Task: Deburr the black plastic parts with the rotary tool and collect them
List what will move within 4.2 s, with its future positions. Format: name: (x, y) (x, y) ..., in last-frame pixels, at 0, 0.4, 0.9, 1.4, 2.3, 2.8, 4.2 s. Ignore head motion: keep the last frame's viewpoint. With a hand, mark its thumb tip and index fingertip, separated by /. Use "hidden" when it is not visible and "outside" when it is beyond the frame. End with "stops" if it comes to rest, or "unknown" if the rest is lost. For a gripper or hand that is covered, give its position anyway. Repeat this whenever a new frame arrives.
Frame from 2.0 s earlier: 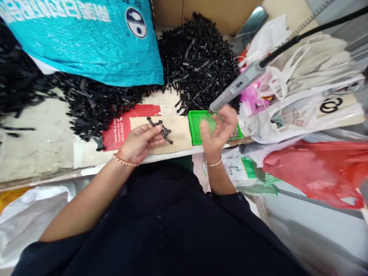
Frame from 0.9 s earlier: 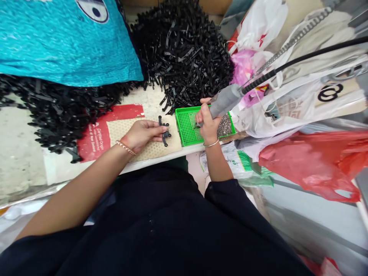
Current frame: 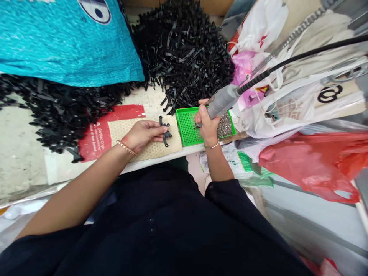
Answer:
grey corded rotary tool: (219, 105) (218, 106) (211, 91) (204, 92) (187, 91) (236, 98) (221, 101)
right hand: (201, 106)/(199, 103) (200, 107)/(199, 105) (195, 86)/(184, 80) (186, 88)/(178, 80) (164, 91)/(164, 96) (208, 93)/(205, 90) (202, 101)/(201, 100)

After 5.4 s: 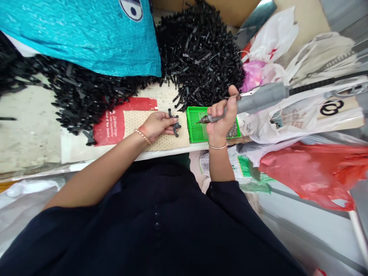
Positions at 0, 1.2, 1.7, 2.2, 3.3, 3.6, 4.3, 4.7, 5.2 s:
grey corded rotary tool: (246, 103) (215, 101) (206, 102) (241, 100) (230, 101) (232, 95) (214, 94) stops
right hand: (230, 95)/(221, 90) (195, 99)/(192, 97) (181, 105)/(178, 104) (211, 98)/(206, 94) (217, 98)/(215, 97) (218, 86)/(208, 83) (197, 88)/(190, 87) (194, 90)/(190, 89) (195, 90)/(192, 89)

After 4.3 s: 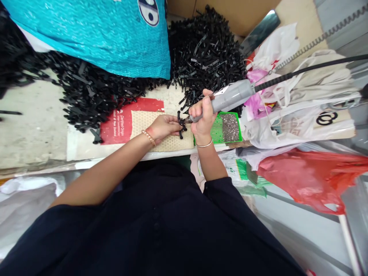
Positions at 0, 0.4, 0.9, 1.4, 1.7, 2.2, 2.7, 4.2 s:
grey corded rotary tool: (223, 100) (224, 101) (226, 102) (222, 103) (223, 103) (223, 103) (223, 103) (213, 97)
right hand: (208, 93)/(200, 92) (206, 96)/(201, 93) (207, 96)/(202, 94) (203, 98)/(201, 96) (204, 98)/(201, 97) (205, 98)/(200, 95) (204, 97)/(198, 95) (189, 98)/(186, 98)

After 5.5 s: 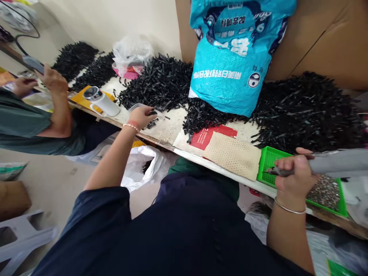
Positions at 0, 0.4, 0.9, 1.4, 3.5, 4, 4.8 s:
grey corded rotary tool: (325, 163) (329, 169) (329, 158) (335, 115) stops
black plastic linkage piece: hidden hidden hidden hidden (220, 138) (209, 132) (216, 136)
curved black plastic arm: hidden hidden hidden hidden (231, 150) (229, 135) (223, 143)
left hand: (158, 118)/(156, 112) (155, 123)/(153, 120) (166, 117)/(165, 114) (170, 115)/(167, 117) (216, 149)/(215, 132) (210, 132)/(209, 134) (215, 138)/(213, 139)
right hand: (295, 157)/(298, 153) (287, 158)/(290, 153) (273, 164)/(314, 159) (257, 141)/(257, 133) (215, 146)/(222, 146) (223, 141)/(221, 135) (219, 142)/(215, 141)

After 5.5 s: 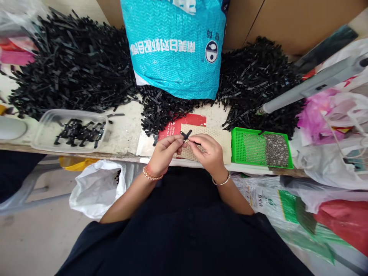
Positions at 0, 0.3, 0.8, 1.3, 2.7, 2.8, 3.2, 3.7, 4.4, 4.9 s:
black plastic linkage piece: (186, 136) (186, 135) (168, 130) (151, 137) (166, 139) (173, 143) (180, 141) (182, 146) (182, 139) (185, 143)
curved black plastic arm: (195, 143) (195, 142) (176, 136) (159, 143) (176, 151) (181, 156) (191, 152) (191, 156) (187, 150) (189, 159)
short black plastic link: hidden hidden hidden hidden (186, 132) (189, 138) (193, 136) (194, 139) (189, 131) (189, 129)
left hand: (186, 141)/(185, 139) (186, 140)/(185, 139) (169, 129)/(167, 137) (151, 134)/(159, 143) (168, 142)/(174, 147) (174, 147)/(179, 150) (180, 142)/(183, 145) (179, 143)/(183, 146) (182, 142)/(185, 148) (188, 148)/(186, 152)
right hand: (191, 143)/(186, 141) (192, 142)/(187, 140) (189, 127)/(183, 124) (190, 113)/(189, 113) (186, 135)/(186, 126) (189, 139)/(187, 132) (186, 137)/(187, 135) (190, 142)/(190, 139) (185, 134)/(185, 133) (186, 134)/(186, 124)

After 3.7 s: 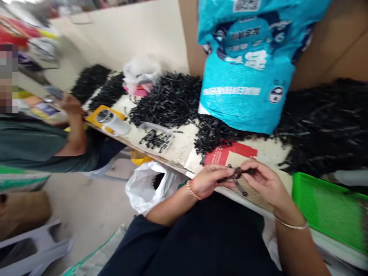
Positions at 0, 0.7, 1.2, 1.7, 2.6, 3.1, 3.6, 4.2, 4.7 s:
black plastic linkage piece: (233, 175) (232, 167) (235, 172) (236, 172) (234, 168) (235, 169) (235, 166) stops
curved black plastic arm: (241, 188) (236, 180) (238, 190) (237, 190) (232, 181) (237, 185) (236, 179) (233, 177) (237, 178)
short black plastic link: (246, 171) (239, 162) (241, 160) (239, 161) (241, 161) (242, 162) (241, 159) (235, 159) (235, 157)
left hand: (234, 172)/(233, 175) (237, 172)/(234, 177) (241, 179)/(234, 181) (243, 179)/(234, 180) (239, 175)/(233, 181) (242, 175)/(233, 177) (243, 173)/(232, 173) (241, 170)/(230, 171) (244, 171)/(230, 172)
right hand: (242, 173)/(241, 170) (235, 163)/(233, 161) (239, 164)/(237, 154) (238, 165)/(235, 156) (235, 167)/(237, 157) (235, 167)/(237, 156) (235, 165)/(235, 154) (237, 164)/(237, 159) (235, 162)/(234, 156)

